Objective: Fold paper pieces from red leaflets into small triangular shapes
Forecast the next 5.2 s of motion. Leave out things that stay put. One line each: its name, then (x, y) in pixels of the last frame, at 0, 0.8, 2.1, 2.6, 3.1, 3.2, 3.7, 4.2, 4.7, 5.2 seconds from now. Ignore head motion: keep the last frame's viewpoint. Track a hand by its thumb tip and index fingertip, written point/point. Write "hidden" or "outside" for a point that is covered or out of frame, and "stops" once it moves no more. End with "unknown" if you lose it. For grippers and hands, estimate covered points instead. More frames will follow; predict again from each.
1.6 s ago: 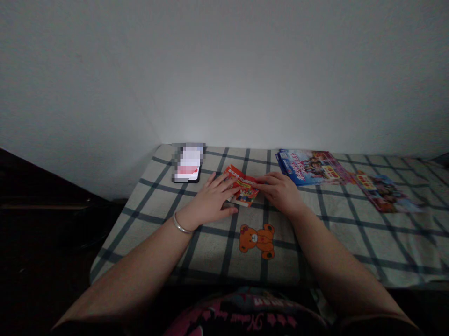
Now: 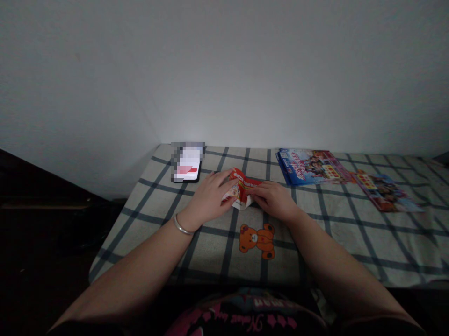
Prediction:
left hand: (233, 197)/(239, 182) (237, 208)/(239, 209) (239, 208)/(247, 200) (238, 204)/(246, 196) (240, 207)/(246, 196) (241, 207)/(247, 196) (242, 208)/(247, 195) (244, 208)/(249, 196) (245, 210)/(249, 195) (238, 205)/(242, 200)
right hand: (252, 196)/(246, 194) (253, 191)/(251, 191) (253, 185)/(252, 184) (259, 184)/(259, 186) (257, 184)/(257, 185) (257, 185)/(256, 184) (255, 184)/(250, 183) stops

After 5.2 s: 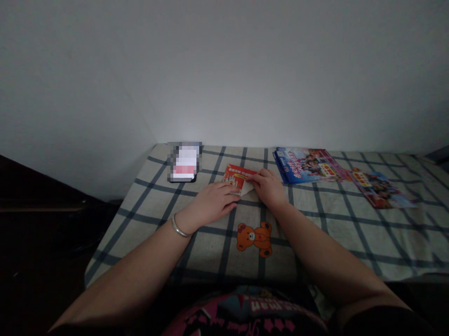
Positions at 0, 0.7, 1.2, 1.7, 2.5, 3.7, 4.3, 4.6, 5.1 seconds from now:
left hand: (235, 204)/(240, 199) (238, 206)/(244, 196) (242, 209)/(247, 193) (243, 209)/(247, 194) (242, 208)/(245, 197) (240, 207)/(242, 195) (244, 206)/(245, 198) (240, 205)/(240, 200) (238, 204)/(239, 199)
right hand: (252, 180)/(246, 180) (252, 180)/(246, 180) (251, 181)/(246, 180) (253, 194)/(249, 195) (254, 192)/(253, 193) (266, 185)/(263, 186) stops

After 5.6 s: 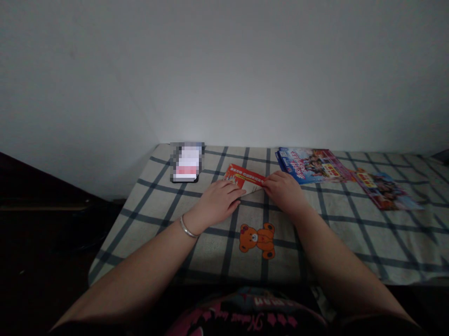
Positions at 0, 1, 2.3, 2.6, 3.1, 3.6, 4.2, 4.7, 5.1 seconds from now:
folded red and white leaflet: (243, 181) (234, 178) (242, 175) (243, 178) stops
left hand: (238, 201)/(244, 193) (227, 188)/(231, 187) (230, 183)/(219, 161) (226, 184)/(226, 162) (237, 203)/(244, 190) (235, 201)/(243, 190) (236, 206)/(241, 204) stops
right hand: (264, 187)/(263, 187) (257, 190)/(252, 172) (256, 185)/(264, 162) (256, 186)/(259, 166) (258, 185)/(254, 177) (262, 189)/(254, 188) (262, 192)/(259, 196) (257, 185)/(255, 186) (255, 183)/(252, 184)

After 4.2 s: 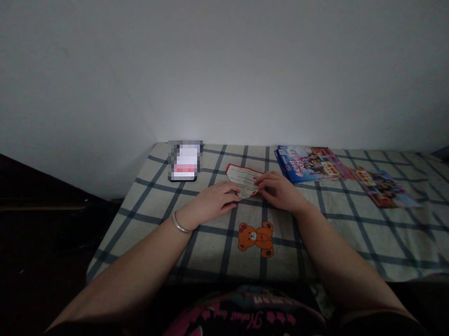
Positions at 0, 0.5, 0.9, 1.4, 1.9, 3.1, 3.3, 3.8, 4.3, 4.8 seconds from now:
right hand: (260, 191)/(258, 194) (256, 184)/(254, 185) (253, 181)/(251, 182) (252, 180)/(252, 182) (252, 181)/(253, 182) (250, 185)/(243, 179) (251, 185)/(245, 178) (251, 185)/(243, 179) (252, 185)/(243, 179) (253, 194)/(247, 192)

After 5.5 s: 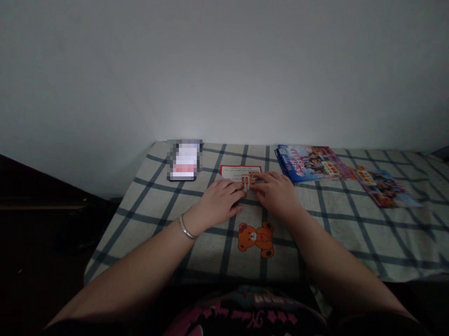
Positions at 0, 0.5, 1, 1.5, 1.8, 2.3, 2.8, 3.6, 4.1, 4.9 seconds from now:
folded red and white leaflet: (241, 178) (241, 178) (240, 178) (241, 178) (240, 178) (239, 178) (236, 181) (237, 180) (244, 189) (235, 184)
left hand: (241, 207)/(244, 197) (240, 205)/(244, 198) (241, 206)/(244, 194) (239, 203)/(242, 198) (235, 203)/(240, 200) (237, 203)/(243, 194) (227, 193)/(238, 188) (231, 194)/(241, 190) (236, 203)/(244, 207) (228, 191)/(235, 182)
right hand: (258, 190)/(251, 189) (266, 181)/(260, 177) (265, 181)/(261, 177) (264, 181)/(261, 178) (263, 181)/(260, 177) (260, 182)/(258, 180) (250, 192)/(249, 195) (255, 188)/(248, 175) (256, 186)/(248, 170) (254, 185)/(246, 169)

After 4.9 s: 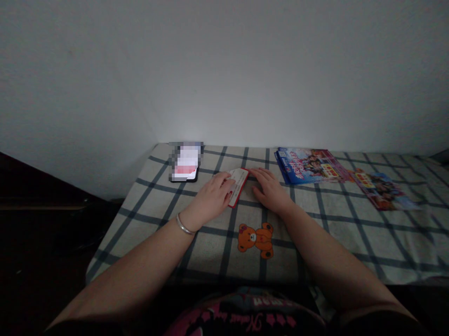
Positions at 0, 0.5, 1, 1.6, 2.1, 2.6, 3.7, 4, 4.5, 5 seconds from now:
left hand: (229, 193)/(235, 184) (229, 195)/(239, 184) (226, 193)/(237, 187) (230, 196)/(238, 187) (235, 204)/(240, 188) (237, 203)/(238, 192) (234, 188)/(232, 189) stops
right hand: (255, 187)/(247, 171) (250, 193)/(246, 175) (249, 200)/(244, 180) (248, 202)/(245, 197) (249, 199)/(247, 200) (249, 200)/(249, 201) (250, 189)/(249, 190) (249, 185)/(250, 186) stops

